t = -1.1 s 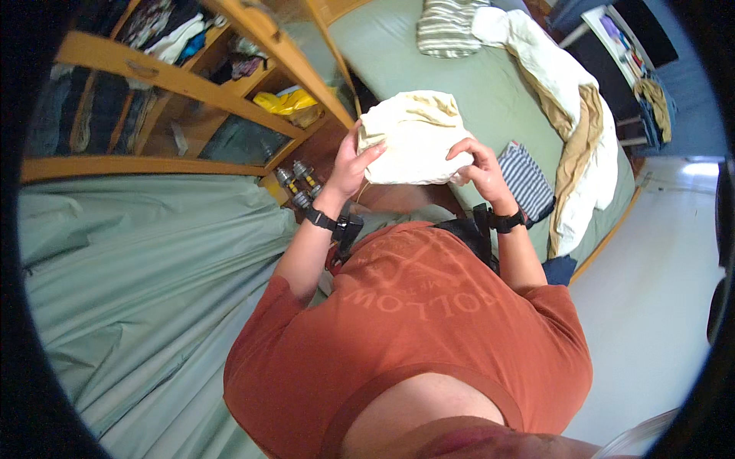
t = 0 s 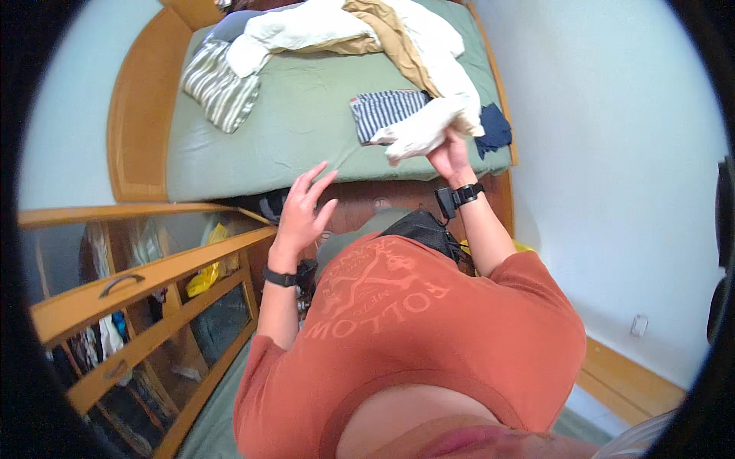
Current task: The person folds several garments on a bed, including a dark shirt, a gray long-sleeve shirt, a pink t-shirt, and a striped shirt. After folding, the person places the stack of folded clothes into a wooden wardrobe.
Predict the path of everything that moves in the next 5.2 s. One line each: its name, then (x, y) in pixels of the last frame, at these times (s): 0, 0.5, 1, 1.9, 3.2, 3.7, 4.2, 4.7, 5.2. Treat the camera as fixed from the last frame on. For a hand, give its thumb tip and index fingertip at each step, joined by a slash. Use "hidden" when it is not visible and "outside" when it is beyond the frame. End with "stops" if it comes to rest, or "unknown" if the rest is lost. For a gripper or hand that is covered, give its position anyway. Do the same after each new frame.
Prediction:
white garment: (425, 129) (477, 168) (501, 129) (501, 129) hidden hidden hidden hidden hidden
stack of folded clothes with blue-striped shirt: (385, 114) (385, 114) (385, 114) (390, 114) (297, 285) (279, 360) (238, 336) (203, 314) (183, 300)
left hand: (331, 203)/(333, 173) (319, 203)/(320, 181) (356, 163)/(352, 147) (362, 222)/(353, 212) (305, 303)/(278, 306) (301, 383)/(296, 361) (273, 363)/(275, 348) (240, 346)/(236, 335) (204, 356)/(197, 344)
right hand: (452, 120)/(432, 111) (492, 158)/(478, 152) (469, 147)/(465, 159) (411, 120)/(423, 126) (316, 245)/(294, 242) (268, 324)/(263, 333) (226, 302)/(221, 303) (217, 285)/(218, 291) (213, 279)/(214, 278)

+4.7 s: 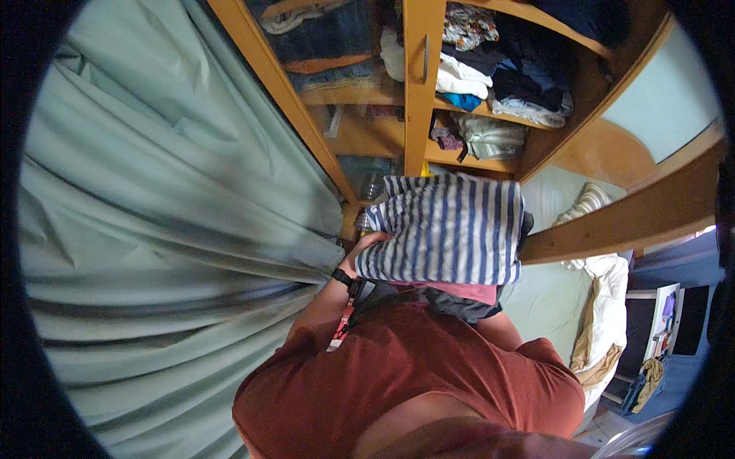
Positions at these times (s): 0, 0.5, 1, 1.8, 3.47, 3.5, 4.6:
stack of folded clothes with blue-striped shirt: (444, 232) (444, 208) (461, 159) (374, 132) (365, 141) stops
left hand: (384, 241)/(395, 240) (384, 197)/(392, 186) (306, 232)/(314, 223) (325, 271)/(325, 262) (326, 252)/(328, 245) (325, 248)/(327, 240) (342, 250)/(347, 239)
right hand: (466, 255)/(451, 242) (469, 247)/(461, 237) (470, 183)/(464, 181) (422, 125)/(419, 130) (436, 139)/(433, 146) (434, 142)/(431, 148) (446, 169)/(441, 179)

